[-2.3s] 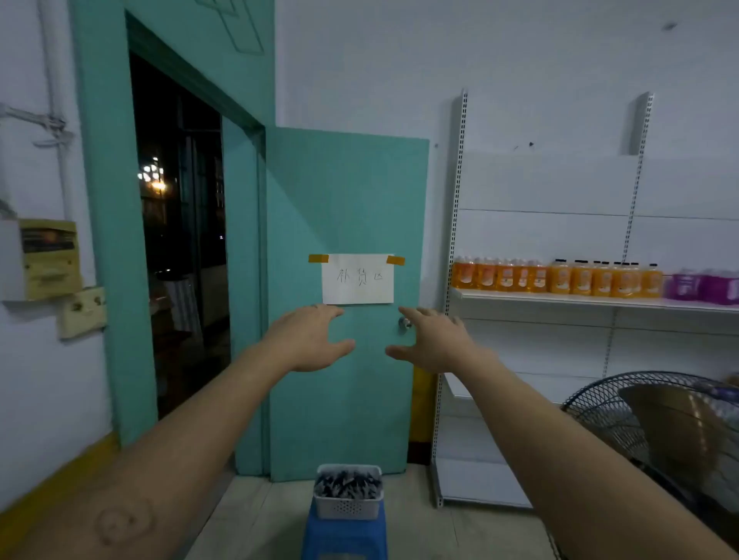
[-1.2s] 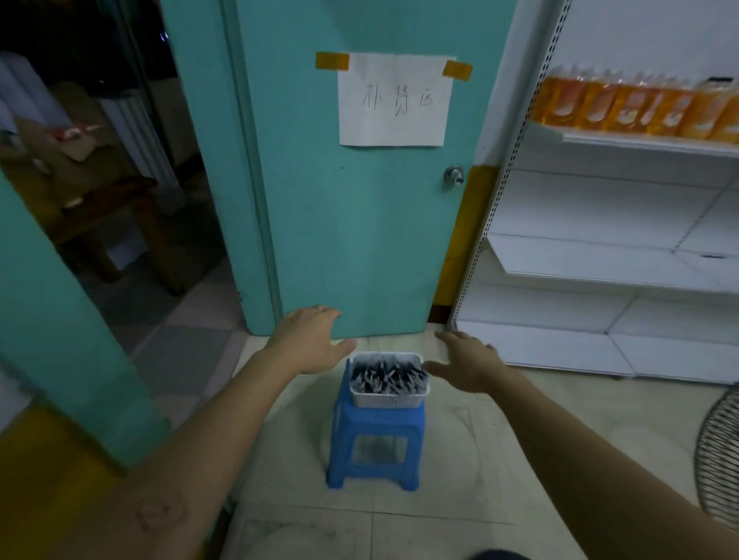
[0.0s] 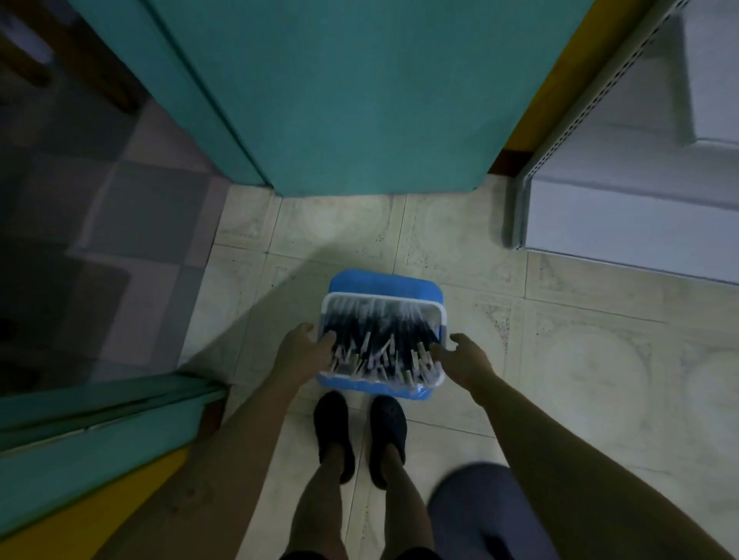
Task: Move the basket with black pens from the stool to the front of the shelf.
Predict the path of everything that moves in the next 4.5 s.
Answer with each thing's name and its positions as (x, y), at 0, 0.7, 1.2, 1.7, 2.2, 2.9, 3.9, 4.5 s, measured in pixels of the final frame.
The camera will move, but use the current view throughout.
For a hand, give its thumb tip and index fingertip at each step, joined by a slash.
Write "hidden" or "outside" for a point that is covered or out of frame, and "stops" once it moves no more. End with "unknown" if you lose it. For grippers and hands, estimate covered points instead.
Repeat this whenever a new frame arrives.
white basket of black pens: (382, 341) (376, 341) (310, 326) (121, 278) outside outside hidden hidden
left hand: (336, 330)/(311, 322) (325, 317)/(329, 331) (203, 301)/(187, 344) outside outside unknown
right hand: (430, 346)/(451, 339) (429, 337)/(429, 355) (385, 306)/(388, 336) (206, 187)/(245, 240) outside/(21, 414) unknown

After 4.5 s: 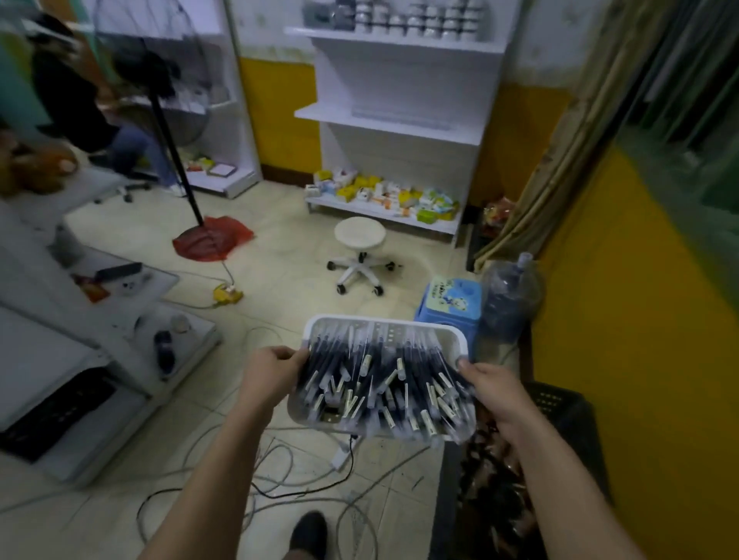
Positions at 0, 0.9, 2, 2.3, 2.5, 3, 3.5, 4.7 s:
white basket of black pens: (383, 378) (325, 242) (361, 162) (362, 150) (366, 144) (371, 137) (365, 137) (381, 203)
left hand: (308, 347)/(310, 368) (280, 224)/(281, 236) (331, 152)/(333, 158) (335, 137)/(336, 144) (341, 134)/(342, 139) (348, 130)/(347, 135) (348, 129)/(345, 131) (371, 194)/(367, 198)
right hand: (456, 359)/(447, 378) (371, 232)/(367, 249) (389, 160)/(390, 170) (388, 148)/(388, 160) (391, 145)/(390, 152) (395, 138)/(394, 143) (388, 137)/(384, 142) (398, 208)/(396, 211)

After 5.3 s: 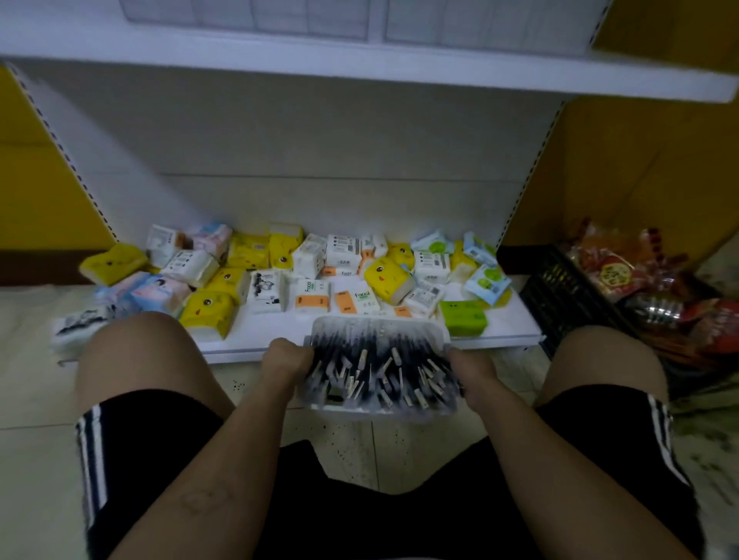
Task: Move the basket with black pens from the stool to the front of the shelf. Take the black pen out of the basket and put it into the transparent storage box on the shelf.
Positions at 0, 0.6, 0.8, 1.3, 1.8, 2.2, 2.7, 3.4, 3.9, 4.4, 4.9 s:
white basket of black pens: (379, 368) (369, 382) (363, 406) (358, 410) (357, 401) stops
black pen with clear cap: hidden hidden hidden hidden hidden hidden hidden (330, 296) (297, 110) outside outside
black pen with clear cap: hidden hidden hidden hidden hidden hidden hidden (360, 301) (336, 130) outside outside
left hand: (312, 346)/(303, 366) (313, 362)/(310, 370) (322, 380)/(319, 395) (321, 386)/(316, 402) (325, 380)/(327, 387) (348, 386)/(345, 392) (343, 386)/(345, 391) (326, 302)/(327, 306) (298, 130)/(298, 133) outside outside
right hand: (442, 346)/(439, 355) (424, 361)/(424, 380) (413, 382)/(410, 396) (393, 390)/(394, 398) (393, 369)/(393, 375) (365, 381)/(363, 383) (362, 387)/(364, 394) (357, 305)/(350, 309) (334, 140)/(322, 150) outside outside

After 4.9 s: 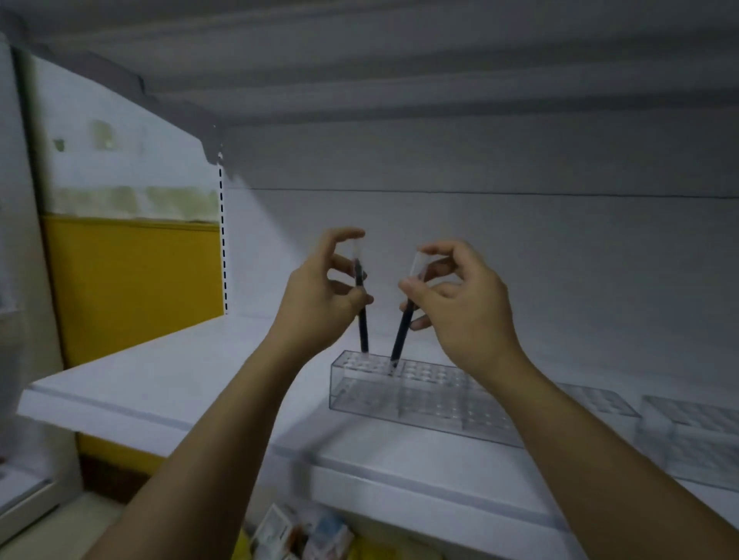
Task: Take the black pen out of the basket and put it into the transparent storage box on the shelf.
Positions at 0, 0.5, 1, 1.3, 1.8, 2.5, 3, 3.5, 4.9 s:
black pen with clear cap: (360, 297) (351, 297) (352, 323) (356, 328) (354, 336) stops
black pen with clear cap: (408, 309) (384, 297) (373, 306) (370, 330) (370, 337) stops
left hand: (365, 287)/(361, 228) (352, 273)/(354, 237) (353, 304)/(359, 269) (360, 310)/(369, 271) (355, 320)/(355, 268) outside outside outside outside
right hand: (405, 276)/(418, 249) (385, 264)/(394, 240) (372, 278)/(375, 249) (370, 299)/(369, 274) (380, 302)/(382, 265) outside outside outside outside

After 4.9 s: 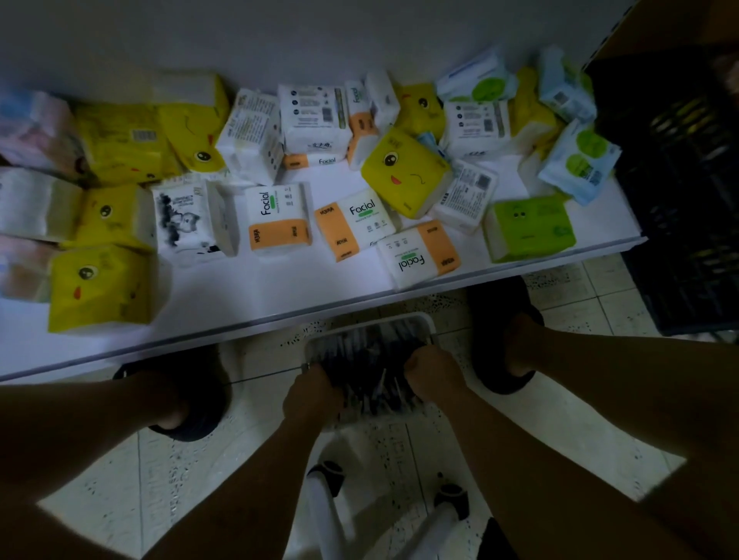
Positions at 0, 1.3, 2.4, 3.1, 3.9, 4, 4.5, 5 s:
left hand: (336, 383)/(326, 383) (226, 325)/(246, 322) unknown
right hand: (411, 365)/(416, 381) (301, 319)/(281, 313) unknown

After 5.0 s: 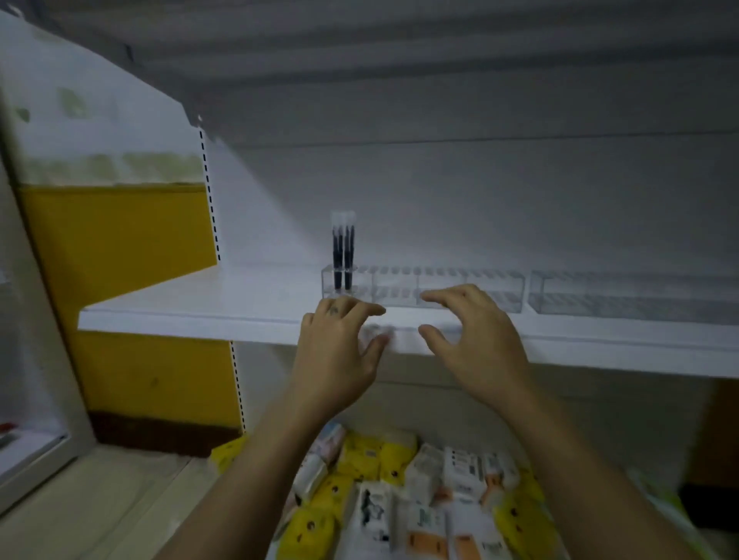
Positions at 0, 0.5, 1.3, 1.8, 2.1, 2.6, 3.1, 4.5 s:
black pen with clear cap: hidden hidden hidden hidden hidden outside hidden (414, 408)
left hand: (385, 333)/(381, 311) (465, 503)/(460, 474) outside outside outside outside outside (427, 361)/(429, 334)
right hand: (420, 325)/(420, 291) (486, 525)/(484, 488) outside outside outside outside outside (441, 374)/(436, 375)

